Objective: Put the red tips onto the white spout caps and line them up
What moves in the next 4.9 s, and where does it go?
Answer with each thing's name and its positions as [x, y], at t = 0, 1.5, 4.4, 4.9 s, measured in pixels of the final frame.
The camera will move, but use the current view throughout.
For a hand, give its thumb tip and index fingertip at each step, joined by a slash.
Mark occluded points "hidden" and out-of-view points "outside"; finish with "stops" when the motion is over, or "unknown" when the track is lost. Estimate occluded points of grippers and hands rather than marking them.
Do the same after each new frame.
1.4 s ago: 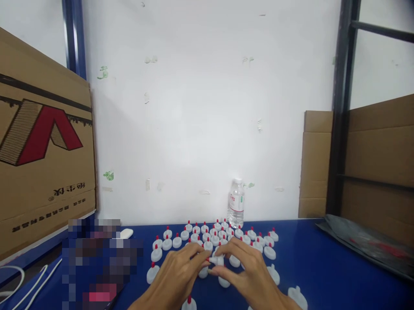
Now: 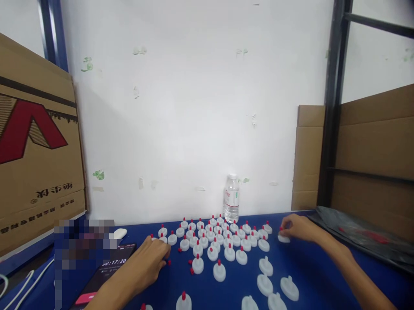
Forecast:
white spout cap: [283, 238] [274, 241] stops
white spout cap: [289, 288] [207, 249] [281, 270] [281, 270]
white spout cap: [277, 302] hidden hidden [225, 264]
small red tip: hidden [198, 250] [282, 261] [282, 261]
small red tip: hidden hidden [210, 266] [265, 250]
left hand: [159, 261]/[164, 263] [195, 251]/[201, 253] [210, 271]/[209, 270] [204, 250]/[205, 248]
right hand: [279, 233]/[282, 232] [207, 258]/[199, 243] unknown

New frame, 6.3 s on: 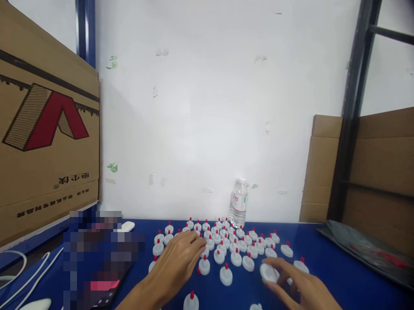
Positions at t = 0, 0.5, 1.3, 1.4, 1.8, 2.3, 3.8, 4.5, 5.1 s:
white spout cap: [247, 274] [222, 256] [221, 257] [220, 256] [236, 246] [282, 259] [280, 263] stops
white spout cap: [276, 273] [276, 273] [276, 273] [276, 273] [276, 273] [276, 273] [224, 260] [224, 256] [225, 253]
small red tip: hidden hidden [213, 253] [213, 252] [248, 253] [280, 255] stops
left hand: [201, 246]/[207, 249] [210, 254]/[219, 254] [212, 253]/[213, 265] [212, 254]/[211, 271] [204, 256]/[207, 249] [193, 267]/[196, 269] [212, 259]/[215, 262] [215, 259]/[218, 260] [196, 242]/[201, 240]

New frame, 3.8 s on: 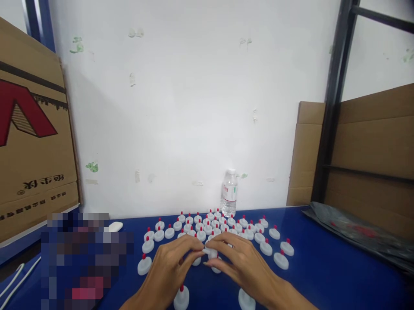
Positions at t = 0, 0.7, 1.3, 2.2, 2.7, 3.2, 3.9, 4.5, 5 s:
white spout cap: [211, 252] [210, 249] [213, 245] [225, 246] [224, 247] [224, 247] hidden hidden hidden
white spout cap: [246, 300] [246, 300] [246, 300] [246, 300] [246, 300] [242, 286] [214, 251] [213, 253] [232, 265]
small red tip: hidden [201, 249] [204, 244] [225, 240] [225, 239] [225, 239] hidden hidden hidden
left hand: [200, 252]/[204, 255] [203, 252]/[207, 252] [185, 237]/[191, 235] [172, 245]/[177, 249] [178, 234]/[182, 237] [188, 240]/[197, 239] [196, 252]/[211, 252] [200, 248]/[204, 257] [191, 244]/[192, 251]
right hand: [209, 264]/[205, 248] [211, 262]/[213, 252] [213, 250]/[205, 237] [229, 247]/[221, 238] [237, 264]/[235, 254] [246, 300]/[238, 279] [215, 263]/[206, 246] [213, 265]/[205, 241] [241, 216]/[233, 212]

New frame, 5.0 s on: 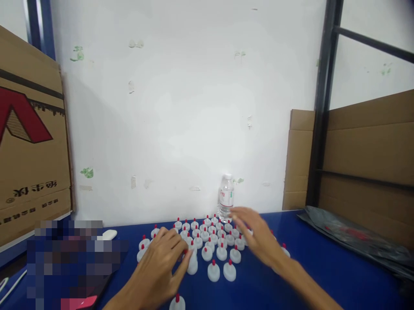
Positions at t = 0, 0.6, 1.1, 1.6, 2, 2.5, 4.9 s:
clear plastic water bottle: [226, 198] [226, 198] [222, 199] [201, 203] [203, 213] [203, 215] [209, 216]
left hand: [187, 251]/[188, 259] [178, 247]/[180, 252] [176, 245]/[179, 252] [175, 245]/[176, 255] [175, 248]/[177, 255] [170, 241]/[172, 250] [157, 229]/[167, 223]
right hand: [237, 221]/[229, 217] [256, 208]/[245, 218] [223, 201]/[225, 191] [206, 210]/[205, 203] [206, 217]/[204, 210] [206, 216]/[203, 208] outside/[161, 307]

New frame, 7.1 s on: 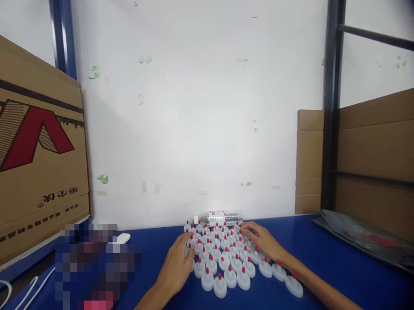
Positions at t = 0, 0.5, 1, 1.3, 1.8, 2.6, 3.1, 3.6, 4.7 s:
white spout cap: hidden hidden hidden hidden hidden [191, 246] [206, 243] [229, 277] hidden
left hand: [196, 246]/[196, 234] [194, 243]/[195, 234] [192, 243]/[193, 234] [192, 244]/[193, 234] [190, 246]/[196, 245] [190, 239]/[196, 239] [198, 250]/[206, 250] [215, 270]/[220, 268] outside
right hand: [242, 229]/[240, 233] [242, 231]/[241, 235] [242, 231]/[242, 235] [242, 231]/[241, 235] [242, 231]/[241, 235] [245, 227]/[240, 231] [248, 224]/[243, 222] [222, 288]/[216, 271] [230, 273]/[229, 270]

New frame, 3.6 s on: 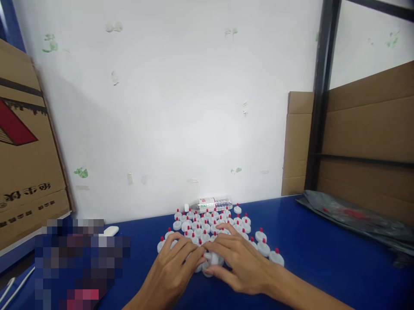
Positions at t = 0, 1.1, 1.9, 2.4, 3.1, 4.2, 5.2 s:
white spout cap: [213, 260] hidden [227, 294] stops
white spout cap: hidden [218, 250] [210, 265] [215, 259] [216, 252] [210, 279] [210, 279]
white spout cap: hidden hidden hidden hidden hidden [223, 244] [213, 262]
small red tip: hidden hidden hidden [204, 258] hidden [192, 290] hidden
left hand: [200, 254]/[206, 252] [201, 299]/[209, 298] [203, 296]/[208, 293] [199, 265]/[203, 263] [198, 260]/[196, 280] [195, 266]/[190, 282] [204, 264]/[202, 280]
right hand: [207, 270]/[202, 255] [216, 256]/[215, 253] [211, 274]/[215, 275] [210, 271]/[208, 262] [214, 260]/[211, 262] [216, 245]/[216, 244] [205, 283]/[205, 264]

